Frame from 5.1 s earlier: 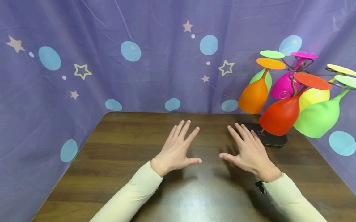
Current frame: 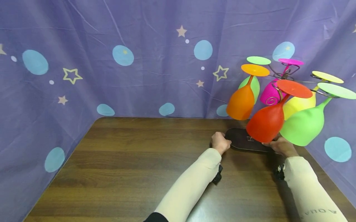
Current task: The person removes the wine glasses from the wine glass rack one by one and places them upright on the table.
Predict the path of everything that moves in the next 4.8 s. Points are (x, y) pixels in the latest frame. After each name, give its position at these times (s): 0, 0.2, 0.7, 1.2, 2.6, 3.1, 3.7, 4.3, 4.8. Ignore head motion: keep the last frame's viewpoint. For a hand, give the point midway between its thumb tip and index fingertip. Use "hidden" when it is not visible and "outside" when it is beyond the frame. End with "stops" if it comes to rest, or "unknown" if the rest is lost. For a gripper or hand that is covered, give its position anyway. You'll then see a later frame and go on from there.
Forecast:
metal wine glass rack with black oval base: (264, 112) (259, 111) (251, 111) (244, 110) (225, 110) (217, 110) (209, 110) (202, 110) (198, 110)
green plastic wine glass: (309, 120) (304, 120) (292, 120) (282, 118) (255, 117) (248, 117) (237, 115) (229, 115) (224, 116)
yellow plastic wine glass: (302, 102) (298, 102) (287, 102) (279, 101) (255, 99) (248, 99) (238, 98) (231, 98) (227, 97)
left hand: (224, 140) (221, 139) (213, 139) (207, 139) (190, 140) (185, 140) (178, 140) (172, 140) (169, 140)
right hand: (260, 141) (259, 139) (254, 136) (248, 135) (229, 138) (224, 136) (216, 135) (210, 134) (207, 135)

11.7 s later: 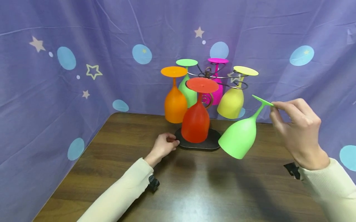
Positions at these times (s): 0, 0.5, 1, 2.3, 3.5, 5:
green plastic wine glass: (242, 133) (230, 155) (219, 160) (172, 152) (130, 115) (121, 114)
left hand: (174, 141) (201, 170) (203, 169) (162, 156) (128, 112) (116, 110)
right hand: (271, 105) (258, 131) (249, 146) (226, 139) (216, 136) (217, 139)

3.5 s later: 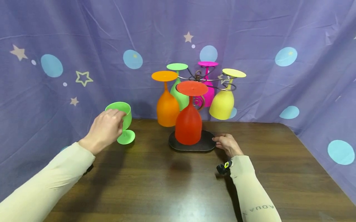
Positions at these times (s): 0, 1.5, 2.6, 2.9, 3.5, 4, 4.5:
green plastic wine glass: (121, 120) (113, 120) stops
left hand: (118, 118) (107, 116) (144, 130) (155, 135) (164, 139) stops

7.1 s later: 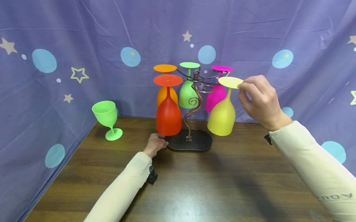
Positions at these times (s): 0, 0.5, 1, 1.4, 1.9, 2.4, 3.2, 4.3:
yellow plastic wine glass: (223, 112) (220, 113) (219, 105) (222, 100) (228, 104) (234, 113) (223, 132) (198, 153)
left hand: (162, 140) (162, 141) (162, 141) (162, 141) (162, 141) (162, 141) (166, 144) (185, 163)
right hand: (239, 87) (232, 87) (226, 75) (229, 70) (241, 74) (254, 84) (249, 110) (226, 142)

